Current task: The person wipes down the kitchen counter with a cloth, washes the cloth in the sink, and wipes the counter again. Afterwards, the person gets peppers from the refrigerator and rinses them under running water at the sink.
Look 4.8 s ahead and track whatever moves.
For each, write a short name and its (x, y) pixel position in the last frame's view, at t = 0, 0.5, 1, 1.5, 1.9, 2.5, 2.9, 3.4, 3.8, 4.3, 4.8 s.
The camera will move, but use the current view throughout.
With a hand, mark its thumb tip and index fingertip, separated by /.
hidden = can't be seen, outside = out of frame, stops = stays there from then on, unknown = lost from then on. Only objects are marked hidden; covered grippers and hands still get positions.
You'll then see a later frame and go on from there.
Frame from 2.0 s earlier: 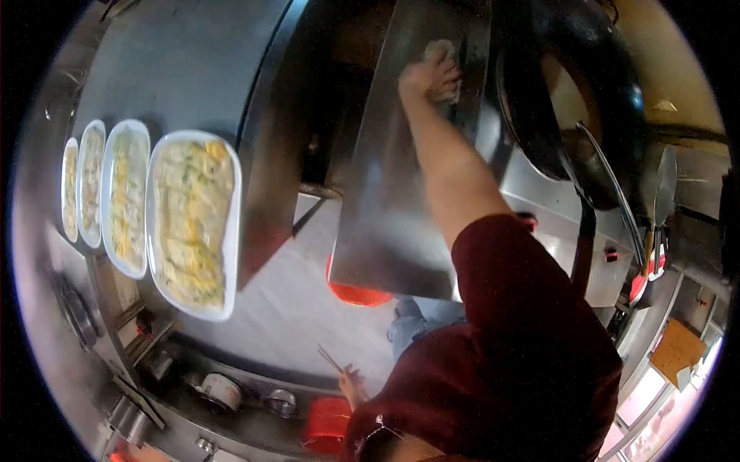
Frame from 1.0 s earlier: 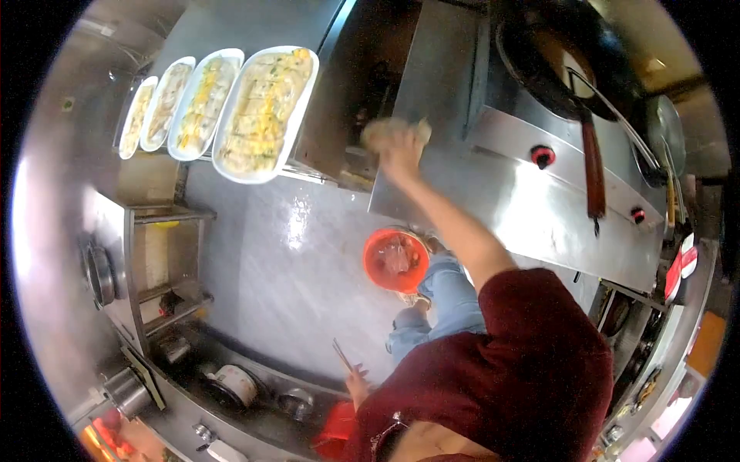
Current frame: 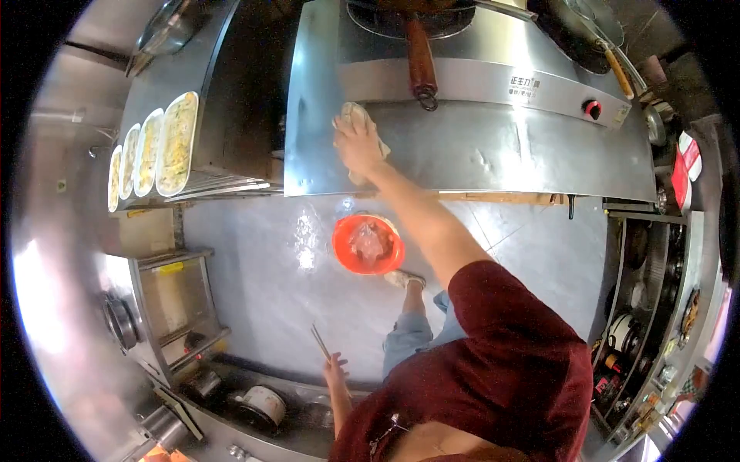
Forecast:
beige wiping cloth: (361, 129) (491, 123) (603, 164) (452, 76) (573, 98) (537, 51) outside outside (460, 46) (335, 28) (339, 29)
pair of chopsticks: (323, 346) (373, 349) (395, 298) (349, 322) (348, 305) (332, 303) (387, 264) (381, 283) (364, 292) (364, 354) (377, 340)
left hand: (335, 354)/(340, 354) (381, 358)/(387, 358) (405, 309)/(406, 310) (358, 331)/(360, 332) (358, 317)/(361, 319) (341, 315)/(349, 315) (395, 274)/(400, 277) (398, 288)/(400, 290) (375, 301)/(380, 300) (377, 359)/(382, 357) (392, 347)/(396, 344)
right hand: (344, 150)/(340, 135) (493, 128)/(485, 120) (605, 152)/(611, 138) (444, 93)/(456, 77) (563, 100)/(571, 98) (533, 55)/(535, 38) outside outside (457, 65)/(456, 41) (329, 42)/(327, 24) (323, 40)/(321, 32)

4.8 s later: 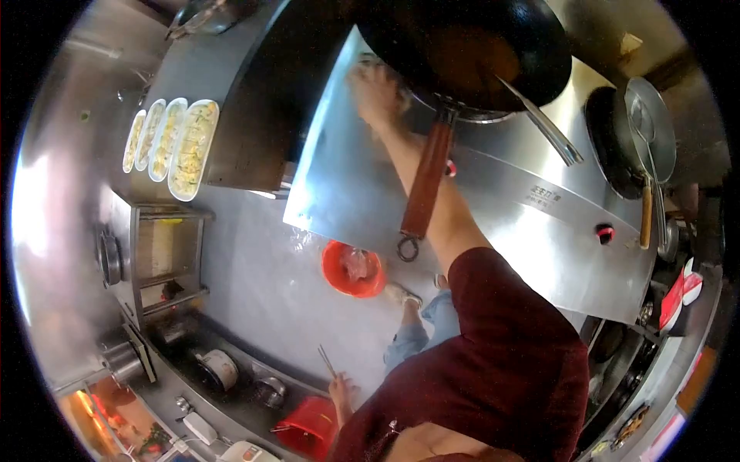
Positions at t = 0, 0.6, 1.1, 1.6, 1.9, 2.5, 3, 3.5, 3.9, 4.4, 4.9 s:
beige wiping cloth: (376, 81) (495, 222) (514, 266) (648, 304) (632, 277) (453, 204) (247, 248) (459, 209) (619, 307) (466, 289) (327, 93)
pair of chopsticks: (330, 365) (321, 336) (362, 323) (432, 314) (425, 319) (318, 327) (315, 332) (312, 337) (359, 341) (346, 323) (302, 294)
left hand: (340, 375)/(345, 373) (325, 349)/(329, 348) (362, 334)/(365, 337) (433, 319)/(432, 322) (428, 331)/(426, 333) (326, 334)/(329, 334) (325, 376)/(330, 376) (318, 338)/(323, 338) (366, 345)/(366, 346) (352, 330)/(355, 330) (305, 302)/(309, 300)
right hand: (355, 90)/(356, 79) (491, 238)/(491, 226) (510, 275)/(512, 264) (641, 308)/(650, 300) (618, 284)/(633, 274) (432, 212)/(439, 192) (249, 253)/(243, 243) (461, 223)/(459, 209) (610, 301)/(620, 298) (479, 285)/(468, 271) (333, 177)/(348, 145)

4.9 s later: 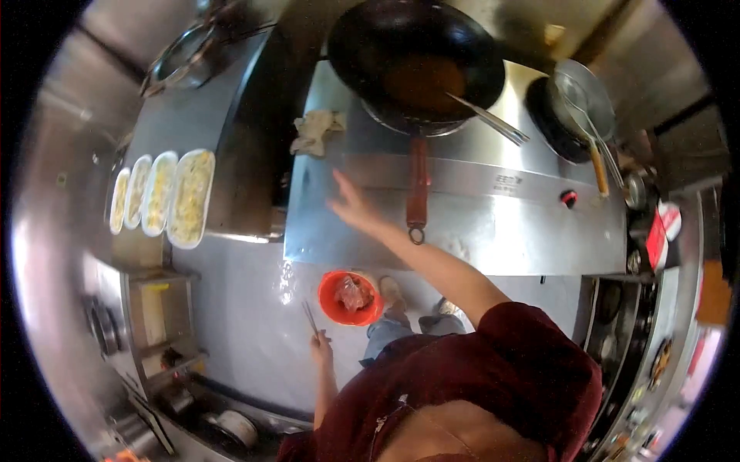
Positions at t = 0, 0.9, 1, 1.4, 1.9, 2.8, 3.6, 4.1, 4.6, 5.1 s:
pair of chopsticks: (313, 325) (556, 367) (571, 353) (600, 271) (597, 269) hidden hidden hidden hidden hidden
left hand: (319, 331)/(321, 330) (555, 358)/(556, 354) (573, 345)/(575, 344) (600, 267)/(604, 267) (600, 262)/(600, 257) (545, 443)/(545, 440) outside outside outside outside
right hand: (332, 202)/(339, 173) (549, 364)/(552, 358) (564, 353)/(566, 349) (604, 324)/(614, 317) (438, 445)/(433, 443) outside outside outside outside unknown

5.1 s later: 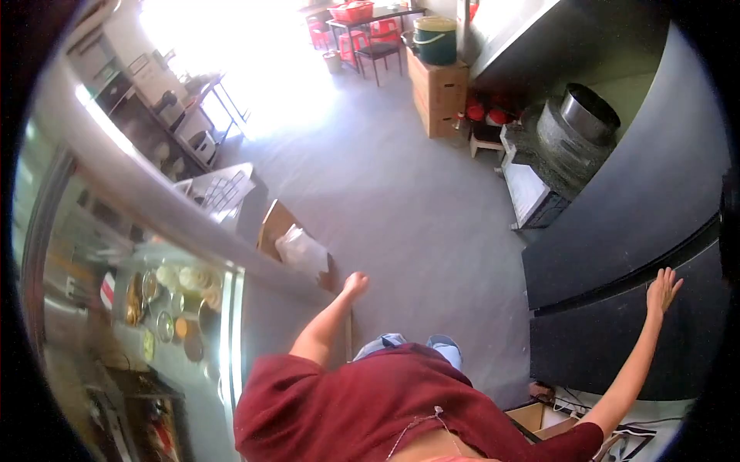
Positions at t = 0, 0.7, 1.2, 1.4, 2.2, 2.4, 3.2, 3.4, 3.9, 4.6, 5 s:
grey refrigerator door: (624, 335) (691, 315) (684, 315) (674, 299) (598, 453) (587, 458) (651, 421) stops
plastic bag of dark green vegetables: hidden hidden hidden hidden (667, 391) (667, 391) (666, 394) (662, 404) (651, 426) stops
plastic bag of pale green vegetables: hidden hidden hidden hidden (668, 381) (668, 381) (668, 381) (670, 382) (671, 384) (684, 390) (684, 390)
left hand: (367, 280)/(366, 283) (502, 247)/(502, 251) (526, 212)/(528, 216) (535, 217)/(533, 221) (629, 350)/(624, 355) (606, 365)/(602, 368) (686, 351)/(685, 356) (685, 361)/(686, 365) (679, 387)/(682, 385) (683, 386)/(681, 392) (684, 378)/(682, 380)
right hand: (661, 281)/(665, 271) (676, 262)/(678, 262) (665, 269)/(665, 272) (668, 262)/(668, 264) unknown

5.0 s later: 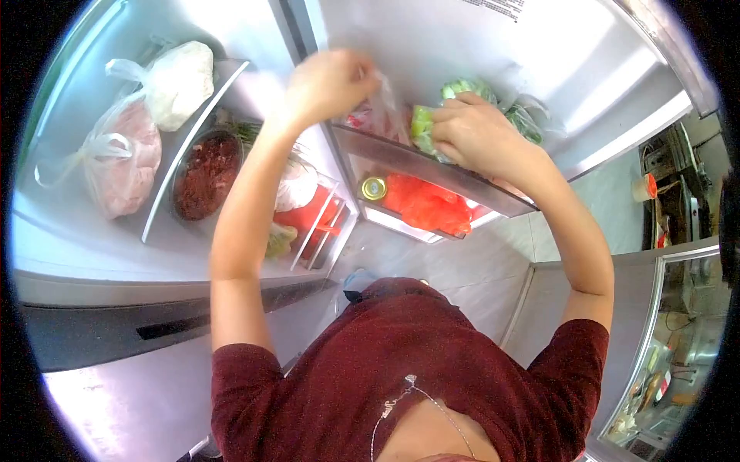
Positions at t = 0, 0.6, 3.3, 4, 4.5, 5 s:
small plastic bag of light green vegetables: (428, 129) (434, 120) hidden (447, 129) stops
clear plastic bag of red chilies: (375, 112) (376, 107) hidden (372, 82) stops
bunch of red chili peppers: hidden hidden (607, 276) (586, 316) (545, 286) (536, 309)
left hand: (371, 84)/(362, 81) (375, 56)/(371, 62) (385, 90)/(378, 73) (573, 320)/(571, 309) (477, 137)/(469, 128) (402, 120)/(397, 110)
right hand: (443, 138)/(447, 137) (423, 86)/(425, 68) (630, 282)/(633, 267) (603, 314)/(606, 293) (563, 268)/(552, 256) (547, 296)/(543, 289)

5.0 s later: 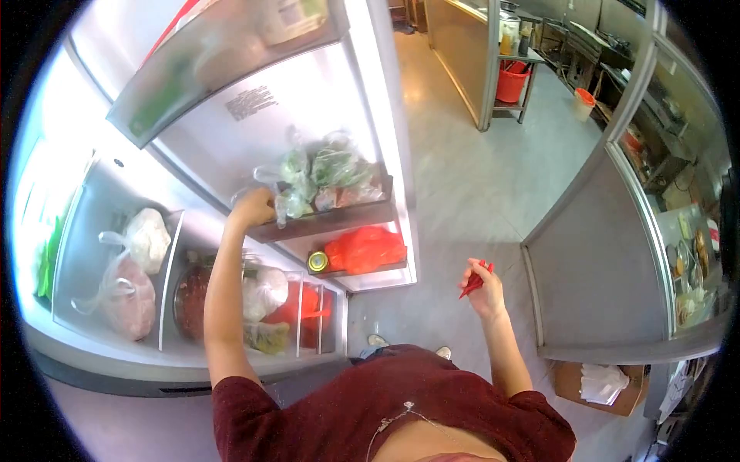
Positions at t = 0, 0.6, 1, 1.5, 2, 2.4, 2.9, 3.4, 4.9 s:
grey refrigerator door: (306, 150) (306, 150) (299, 172) (271, 182) (331, 237) hidden hidden hidden hidden
bunch of red chili peppers: (476, 280) (455, 206) (421, 173) (431, 260) (505, 237) (511, 169) (547, 108) (559, 79) (572, 46)
single red chili pepper: hidden (219, 196) (235, 230) (508, 334) (480, 228) hidden hidden hidden hidden
left hand: (274, 213)/(271, 208) (201, 214)/(207, 215) (209, 245)/(220, 245) (480, 311)/(480, 322) (470, 235)/(474, 241) (506, 177)/(506, 176) (544, 107)/(545, 113) (562, 79)/(561, 83) (575, 48)/(574, 48)
right hand: (478, 263)/(472, 260) (454, 187)/(444, 187) (415, 150)/(410, 156) (430, 243)/(416, 247) (509, 225)/(495, 220) (510, 164)/(503, 166) (543, 101)/(538, 105) (563, 71)/(560, 73) (607, 20)/(605, 16)

